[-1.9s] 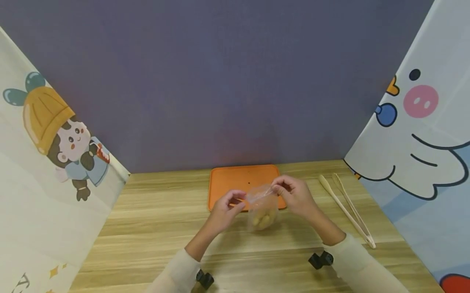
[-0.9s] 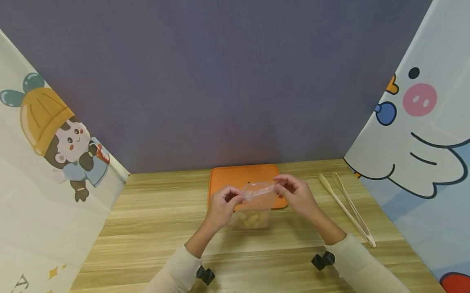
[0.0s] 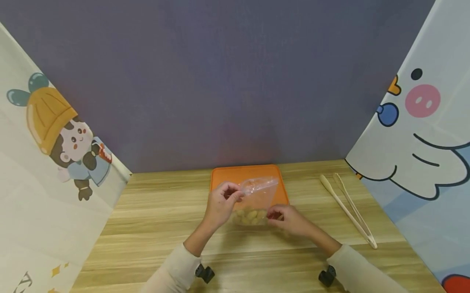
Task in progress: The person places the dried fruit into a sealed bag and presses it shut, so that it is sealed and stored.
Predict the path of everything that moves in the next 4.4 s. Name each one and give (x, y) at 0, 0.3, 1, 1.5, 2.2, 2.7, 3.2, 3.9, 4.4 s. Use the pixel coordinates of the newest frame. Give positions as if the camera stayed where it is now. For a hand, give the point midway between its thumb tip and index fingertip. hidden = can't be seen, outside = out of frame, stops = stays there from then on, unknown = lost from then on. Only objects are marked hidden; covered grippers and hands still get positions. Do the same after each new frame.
right hand: (269, 222) (267, 227) (274, 225) (276, 227) (273, 220) (272, 202) (272, 192) (275, 189) (275, 189)

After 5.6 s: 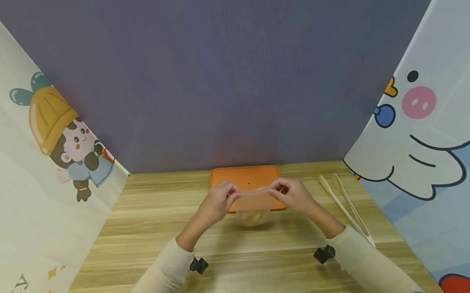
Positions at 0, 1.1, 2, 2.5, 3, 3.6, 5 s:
left hand: (241, 197) (248, 199) (249, 201) (254, 202) (254, 201) (255, 203) (251, 201)
right hand: (271, 193) (269, 195) (265, 199) (266, 198) (262, 200) (259, 202) (253, 200)

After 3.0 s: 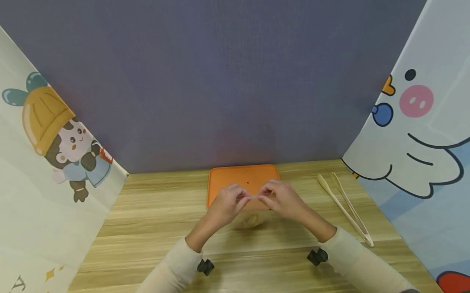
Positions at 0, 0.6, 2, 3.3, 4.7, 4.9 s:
left hand: (251, 201) (253, 202) (249, 200) (242, 199) (233, 196) (233, 195)
right hand: (260, 199) (257, 201) (250, 199) (268, 199) (272, 197) (275, 197)

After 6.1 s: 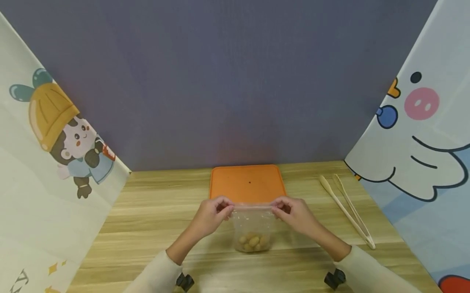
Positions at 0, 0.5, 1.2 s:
clear zip bag of dried fruit: (253, 229) (254, 236) (255, 247)
left hand: (236, 210) (236, 212) (236, 224)
right hand: (273, 211) (271, 212) (267, 221)

